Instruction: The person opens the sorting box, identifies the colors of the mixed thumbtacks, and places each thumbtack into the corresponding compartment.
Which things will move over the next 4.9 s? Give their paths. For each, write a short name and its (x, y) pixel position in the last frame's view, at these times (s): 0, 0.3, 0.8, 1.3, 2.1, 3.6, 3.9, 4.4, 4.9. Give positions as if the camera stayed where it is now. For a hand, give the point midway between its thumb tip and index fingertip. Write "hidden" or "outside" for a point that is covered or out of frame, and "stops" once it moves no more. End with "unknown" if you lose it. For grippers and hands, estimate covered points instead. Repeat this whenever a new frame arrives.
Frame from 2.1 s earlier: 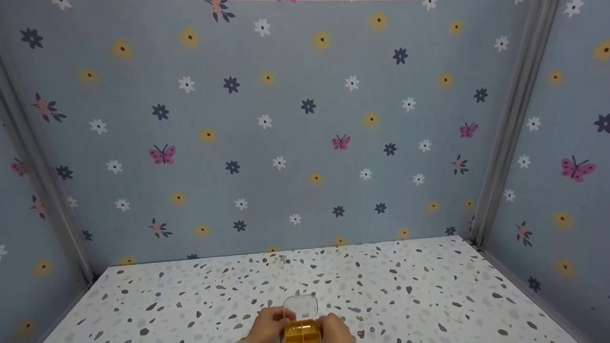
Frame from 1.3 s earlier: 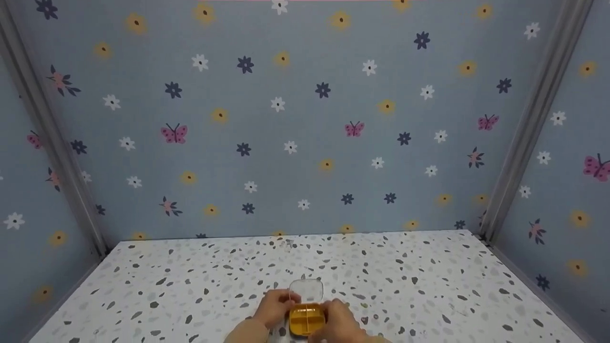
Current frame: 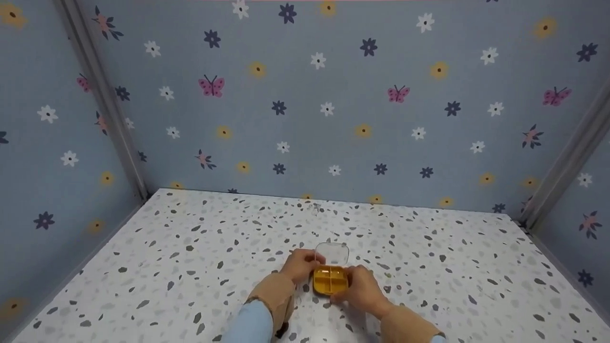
green thumbtack: hidden hidden hidden hidden hidden (389, 251) (385, 234) (376, 231) (371, 250)
right hand: (329, 283) (326, 281) (328, 280) (354, 253) (382, 266) (384, 248) (377, 224) (366, 225) (361, 245)

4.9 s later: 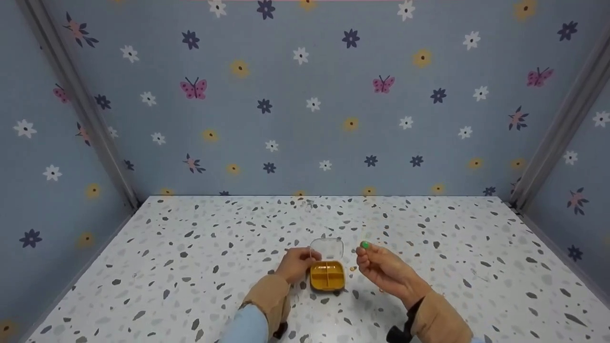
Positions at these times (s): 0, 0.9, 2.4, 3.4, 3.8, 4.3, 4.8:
right hand: (354, 241) (350, 250) (335, 264) (361, 246) (360, 259) stops

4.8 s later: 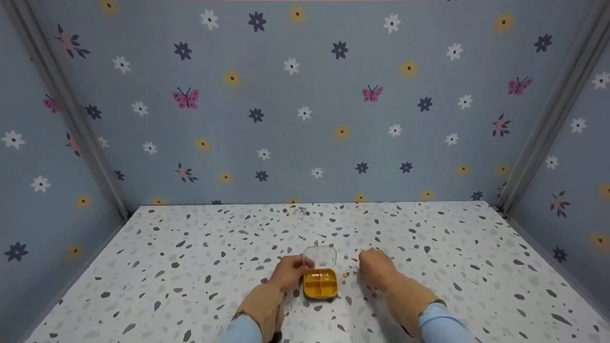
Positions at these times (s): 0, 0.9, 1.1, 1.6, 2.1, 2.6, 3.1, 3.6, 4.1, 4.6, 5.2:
green thumbtack: hidden (353, 233) (352, 236) (353, 247) (354, 248) (354, 249) (340, 260) hidden hidden hidden hidden
right hand: (354, 265) (347, 228) (344, 233) (344, 244) (345, 245) (343, 246) (333, 255) (328, 272) (327, 274) (337, 258) (347, 258)

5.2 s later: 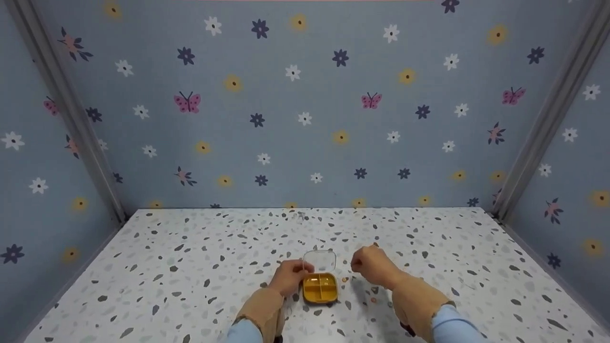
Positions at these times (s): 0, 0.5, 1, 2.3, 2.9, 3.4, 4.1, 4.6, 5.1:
orange thumbtack: (345, 279) hidden hidden (339, 239) (347, 247) (345, 249) (344, 247) (331, 275) hidden
right hand: (346, 263) (335, 275) (339, 276) (331, 236) (337, 242) (335, 246) (334, 245) (325, 273) (323, 286)

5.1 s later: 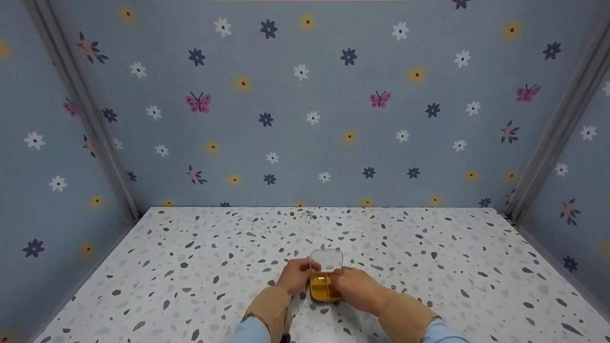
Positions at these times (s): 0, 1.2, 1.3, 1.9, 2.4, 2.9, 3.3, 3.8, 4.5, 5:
orange thumbtack: (380, 300) (380, 300) (380, 300) (376, 291) (372, 285) (367, 263) (369, 253) (372, 251) (372, 254) (366, 255)
right hand: (330, 285) (359, 273) (364, 281) (373, 294) (367, 280) (359, 254) (360, 249) (360, 247) (362, 250) (354, 251)

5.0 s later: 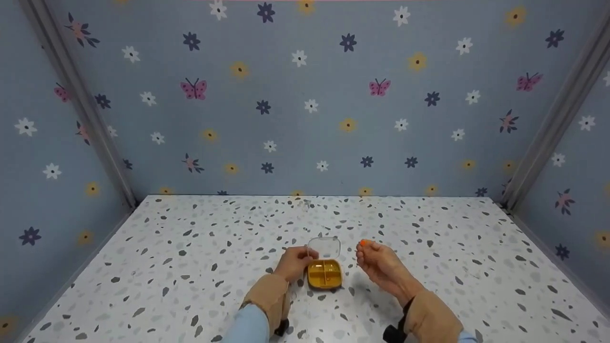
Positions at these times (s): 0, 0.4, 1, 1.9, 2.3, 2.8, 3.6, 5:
orange thumbtack: (363, 243) (341, 257) hidden hidden hidden hidden hidden hidden
right hand: (351, 240) (333, 252) (329, 270) (327, 273) (343, 258) (370, 254) (383, 267) (361, 237)

